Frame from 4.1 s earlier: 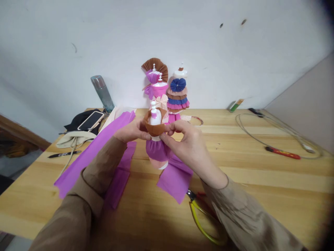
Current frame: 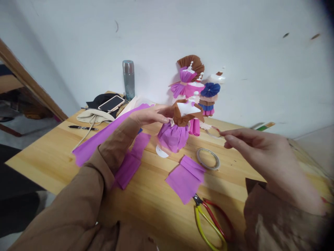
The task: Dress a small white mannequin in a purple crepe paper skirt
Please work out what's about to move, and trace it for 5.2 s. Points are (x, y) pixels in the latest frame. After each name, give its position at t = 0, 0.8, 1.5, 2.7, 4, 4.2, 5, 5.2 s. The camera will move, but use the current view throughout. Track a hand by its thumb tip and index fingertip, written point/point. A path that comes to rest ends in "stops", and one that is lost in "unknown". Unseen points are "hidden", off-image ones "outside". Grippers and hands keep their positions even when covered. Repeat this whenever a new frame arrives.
roll of white tape: (208, 158) (214, 153) (252, 153) (228, 159) (219, 158) (216, 159) (214, 150) (217, 158)
left hand: (170, 125)/(183, 120) (184, 122)/(211, 118) (212, 161)/(221, 160) (210, 156)/(205, 162) (231, 157)/(211, 165) (225, 182)/(203, 180) (224, 172)/(197, 171) (213, 175)/(198, 177)
right hand: (224, 135)/(223, 142) (216, 161)/(219, 164) (275, 152)/(268, 154) (237, 149)/(234, 157) (222, 179)/(217, 184) (230, 164)/(216, 161) (212, 165)/(210, 171) (226, 161)/(217, 161)

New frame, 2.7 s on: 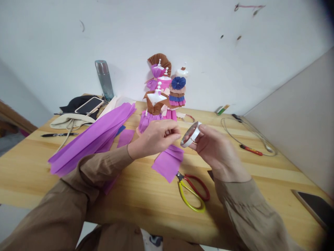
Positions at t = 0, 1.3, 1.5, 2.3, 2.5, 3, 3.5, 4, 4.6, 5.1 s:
roll of white tape: (192, 134) (183, 134) (182, 135) (181, 130) (184, 135) (187, 129) (176, 132) (185, 137) (187, 143) (187, 145)
left hand: (179, 135)/(176, 141) (188, 129)/(179, 141) (190, 151)/(175, 155) (188, 143)/(170, 149) (184, 150)/(173, 154) (185, 145)/(185, 144) (191, 137)/(180, 137) (176, 122)/(172, 139) (177, 138)/(176, 144) (178, 143)/(176, 146)
right hand: (196, 125)/(196, 132) (189, 150)/(185, 155) (192, 137)/(183, 138) (181, 142)/(181, 147) (188, 134)/(184, 138) (185, 143)/(184, 148) (175, 146)/(175, 153) (186, 145)/(193, 155) (188, 148)/(198, 158) (188, 150)/(198, 159)

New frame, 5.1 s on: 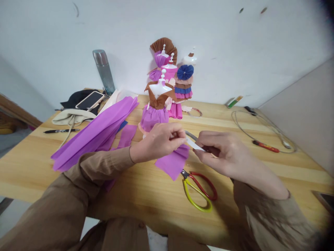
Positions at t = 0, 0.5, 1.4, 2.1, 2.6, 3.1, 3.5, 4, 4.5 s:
roll of white tape: (194, 142) (200, 147) (195, 130) (191, 124) (195, 131) (197, 132) (196, 128) (197, 136) (197, 136)
left hand: (184, 140)/(182, 144) (191, 149)/(185, 150) (187, 146)/(185, 154) (189, 143)/(187, 152) (192, 142)/(189, 145) (194, 147)/(188, 150) (194, 148)/(190, 149) (192, 143)/(186, 143) (190, 143)/(186, 143)
right hand: (195, 149)/(207, 159) (203, 151)/(203, 157) (201, 147)/(196, 152) (200, 147)/(198, 153) (193, 144)/(195, 135) (201, 145)/(195, 149) (202, 146)/(202, 152) (222, 137)/(224, 139) (228, 149)/(231, 153)

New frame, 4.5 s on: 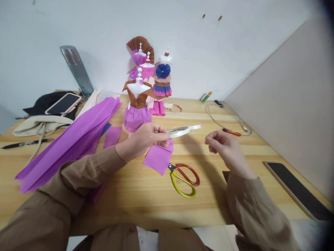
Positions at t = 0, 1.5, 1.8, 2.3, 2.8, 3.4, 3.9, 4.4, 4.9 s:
roll of white tape: (177, 132) (178, 130) (179, 133) (183, 134) (178, 135) (184, 134) (185, 133) (184, 134) (185, 131)
scissors with red and yellow handles: (182, 177) (212, 163) (204, 157) (210, 156) (204, 155) (206, 152) (209, 156) (206, 156) (193, 156)
right hand: (204, 140)/(207, 143) (201, 161)/(197, 156) (193, 154)/(191, 152) (207, 149)/(197, 150) (193, 153)/(191, 151) (198, 145)/(192, 148) (202, 151)/(190, 151) (195, 148)/(190, 153) (186, 155)/(191, 153)

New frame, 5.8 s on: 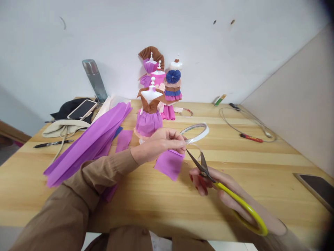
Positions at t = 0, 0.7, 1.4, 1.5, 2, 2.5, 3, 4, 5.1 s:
roll of white tape: (194, 132) (198, 138) (193, 134) (188, 129) (194, 134) (193, 148) (203, 152) (190, 160) (190, 160)
scissors with red and yellow handles: (217, 185) (209, 173) (203, 172) (204, 175) (203, 174) (202, 180) stops
small cut piece of tape: hidden hidden hidden hidden hidden hidden (189, 146) (187, 142) (172, 128)
left hand: (191, 146)/(182, 147) (195, 152)/(184, 153) (190, 148)/(182, 149) (188, 145)/(180, 146) (189, 153)/(183, 155) (186, 162)/(180, 164) (194, 152)/(183, 152) (194, 146)/(181, 146) (151, 141)/(165, 136)
right hand: (217, 192)/(191, 175) (206, 174)/(187, 163) (191, 171)/(187, 170) (192, 176)/(191, 174) (205, 177)/(200, 166) (211, 156)/(197, 156) (207, 151)/(198, 149) (191, 143)/(184, 139) (175, 128)/(177, 139)

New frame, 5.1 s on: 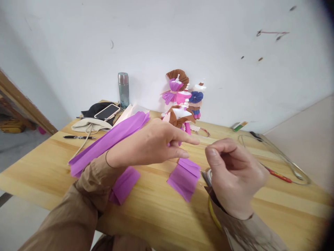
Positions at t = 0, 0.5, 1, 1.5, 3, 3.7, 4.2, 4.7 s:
small white mannequin with brown top and purple skirt: (177, 122) (177, 122) (173, 129) stops
small cut piece of tape: (204, 146) (186, 140) (178, 137) (177, 135) (178, 129) (179, 129) (180, 129) hidden
left hand: (186, 154)/(201, 152) (151, 111)/(153, 110) (169, 126)/(172, 121) (174, 128)/(175, 126) (176, 130)/(176, 127) (176, 128)/(176, 127) (177, 129)/(178, 126) (174, 128)/(177, 126)
right hand: (208, 147)/(209, 157) (192, 139)/(191, 144) (182, 135)/(182, 143) (181, 134)/(182, 138) (183, 130)/(182, 133) (183, 130)/(182, 133) (184, 131)/(184, 134) (192, 130)/(191, 126)

